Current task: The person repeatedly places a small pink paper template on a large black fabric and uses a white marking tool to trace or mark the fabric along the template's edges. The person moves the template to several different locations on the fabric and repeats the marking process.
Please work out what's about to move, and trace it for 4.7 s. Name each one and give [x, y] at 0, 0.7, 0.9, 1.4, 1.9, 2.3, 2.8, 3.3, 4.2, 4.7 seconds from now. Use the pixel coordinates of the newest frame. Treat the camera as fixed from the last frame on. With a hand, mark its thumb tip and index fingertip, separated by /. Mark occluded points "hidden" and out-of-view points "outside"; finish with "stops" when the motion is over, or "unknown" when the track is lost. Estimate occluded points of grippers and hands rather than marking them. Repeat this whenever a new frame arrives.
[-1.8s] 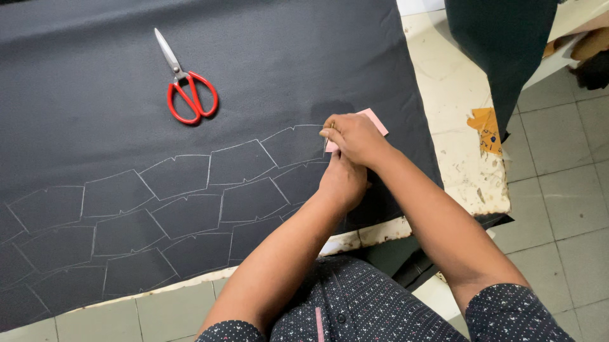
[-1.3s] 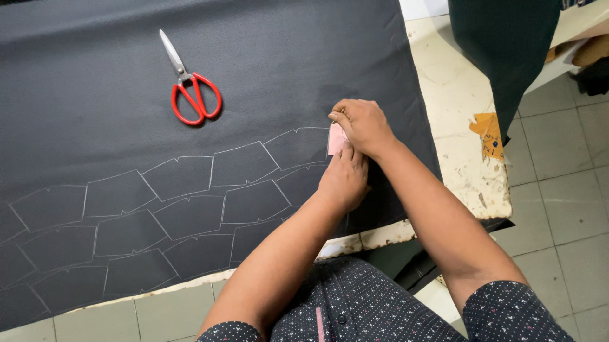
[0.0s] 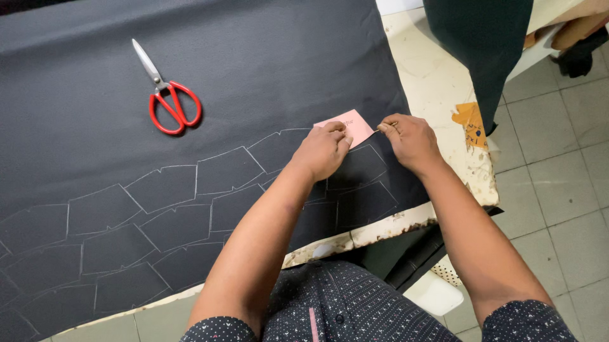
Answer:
small pink paper template: [344, 130] [346, 131] [346, 130] [346, 130] [347, 130] [348, 130] [335, 134] [193, 249] outside outside
thin marking pen: [386, 127] [363, 147] [363, 146] [352, 142] [357, 147] [335, 155] hidden hidden hidden outside
left hand: [350, 137]/[347, 139] [347, 127]/[346, 144] [348, 126]/[345, 145] [347, 125]/[348, 141] [342, 121]/[344, 130] [335, 116]/[343, 131] [305, 191]/[303, 180] [159, 257]/[172, 252] outside outside
right hand: [380, 125]/[382, 125] [356, 148]/[359, 144] [356, 147]/[359, 144] [349, 143]/[349, 141] [351, 149]/[352, 146] [332, 156]/[329, 154] [346, 149]/[364, 122] [218, 251]/[233, 251] outside outside

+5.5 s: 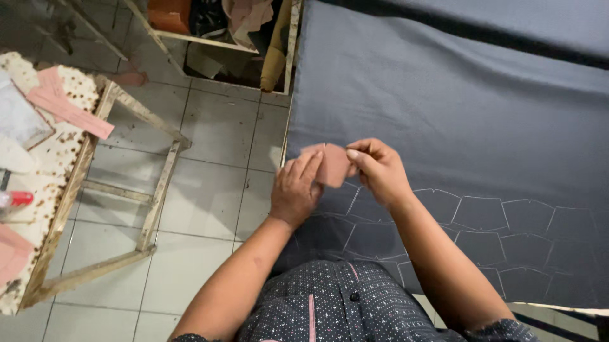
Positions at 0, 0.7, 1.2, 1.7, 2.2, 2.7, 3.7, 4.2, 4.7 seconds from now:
small pink paper template: [327, 164] [331, 153] [327, 156] stops
thin marking pen: [386, 154] [364, 150] [362, 154] [370, 158] [371, 160] [371, 161] [370, 163] [366, 163] [316, 159]
left hand: [317, 181]/[318, 155] [301, 167]/[294, 144] [303, 170]/[297, 147] [306, 171]/[300, 145] [306, 173]/[302, 146] [306, 170]/[297, 146] [309, 172]/[302, 144] [322, 176]/[331, 166] [352, 203]/[340, 169]
right hand: [352, 152]/[348, 148] [351, 155]/[352, 142] [349, 159]/[354, 143] [355, 168]/[364, 150] [356, 168]/[364, 151] [356, 169]/[364, 152] [350, 179]/[365, 152] [351, 179]/[364, 153] [312, 158]/[313, 157]

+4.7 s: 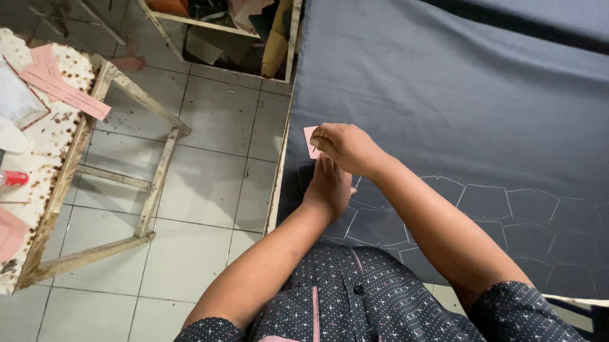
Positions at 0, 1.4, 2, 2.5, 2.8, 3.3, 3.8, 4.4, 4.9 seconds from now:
small pink paper template: [328, 143] [331, 142] [332, 143] [334, 142] [335, 143] [336, 144] [337, 142] [334, 141] [398, 157]
thin marking pen: [318, 142] [339, 121] [345, 123] [378, 136] [373, 147] [365, 163] [329, 159] [401, 173] [434, 159]
left hand: [353, 190]/[343, 154] [347, 187]/[343, 156] [347, 185]/[345, 157] [347, 163]/[347, 152] [350, 147]/[343, 147] [339, 125]/[338, 142] [332, 112]/[341, 140] [331, 155]/[327, 120] [384, 178]/[382, 169]
right hand: [314, 140]/[315, 140] [339, 121]/[340, 118] [346, 123]/[346, 121] [377, 136]/[376, 133] [374, 148]/[372, 145] [364, 166]/[364, 161] [328, 161]/[326, 156] [398, 175]/[389, 173] [417, 165]/[423, 154]

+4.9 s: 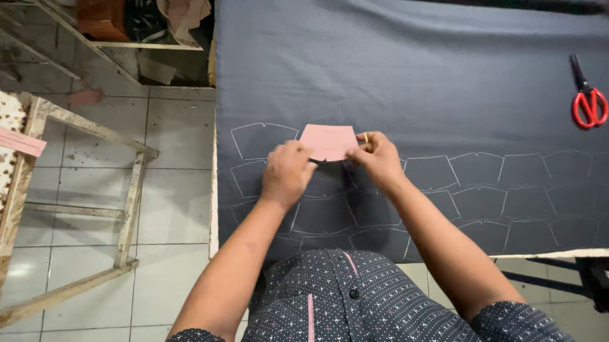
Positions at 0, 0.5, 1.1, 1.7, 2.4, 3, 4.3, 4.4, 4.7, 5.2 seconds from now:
thin marking pen: [365, 139] [358, 139] [358, 140] [356, 140] [355, 141] [352, 142] [301, 120] [303, 120] [332, 120] [352, 128]
left hand: [314, 166]/[311, 157] [298, 157]/[294, 154] [296, 156]/[292, 154] [294, 155]/[291, 154] [294, 154]/[291, 154] [300, 159]/[303, 154] [337, 185]/[333, 156] [336, 185]/[332, 156] [336, 183]/[334, 157] [335, 164]/[333, 154]
right hand: [349, 147]/[356, 136] [347, 147]/[352, 137] [343, 149]/[353, 143] [343, 149]/[351, 142] [342, 149]/[354, 147] [340, 149]/[355, 149] [293, 112]/[298, 110] [296, 114]/[300, 111] [328, 117]/[331, 114] [350, 128]/[354, 124]

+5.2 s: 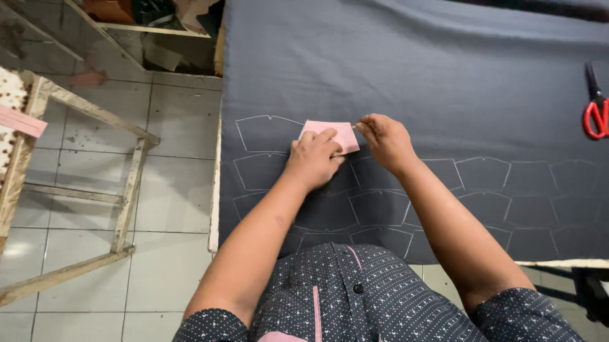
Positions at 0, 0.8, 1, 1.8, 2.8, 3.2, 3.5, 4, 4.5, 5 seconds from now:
small pink paper template: [329, 138] [332, 139] [331, 139] [333, 138] [391, 127] [387, 133] [385, 135] stops
thin marking pen: [360, 125] [340, 154] [339, 151] [316, 152] [417, 140] [424, 133] [425, 132] [424, 133] hidden hidden
left hand: [340, 161]/[338, 151] [335, 114]/[334, 135] [334, 113]/[334, 134] [329, 106]/[337, 132] [326, 170]/[315, 148] [359, 152]/[352, 126] [353, 142]/[354, 121] [358, 139]/[353, 123] [352, 138]/[353, 124] [349, 136]/[353, 124]
right hand: [358, 125]/[362, 122] [337, 158]/[339, 153] [336, 155]/[338, 149] [316, 156]/[313, 148] [407, 140]/[413, 137] [407, 151]/[421, 125] [409, 150]/[416, 127] stops

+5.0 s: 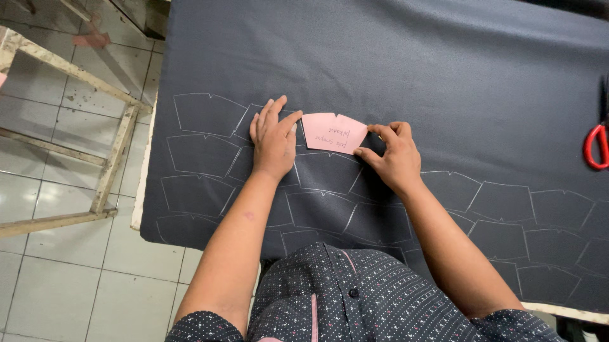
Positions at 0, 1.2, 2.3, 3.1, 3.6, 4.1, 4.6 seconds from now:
thin marking pen: hidden hidden [311, 130] [303, 107] [338, 109] [344, 110] [378, 123]
left hand: [293, 127]/[301, 115] [336, 154]/[344, 140] [354, 176]/[349, 145] [354, 176]/[349, 144] [354, 174]/[352, 142] [355, 174]/[350, 142] [350, 162]/[351, 143]
right hand: [357, 152]/[372, 129] [356, 153]/[371, 128] [305, 130]/[313, 131] [304, 109]/[304, 108] [338, 108]/[338, 105] [346, 107]/[344, 106] [376, 122]/[378, 120]

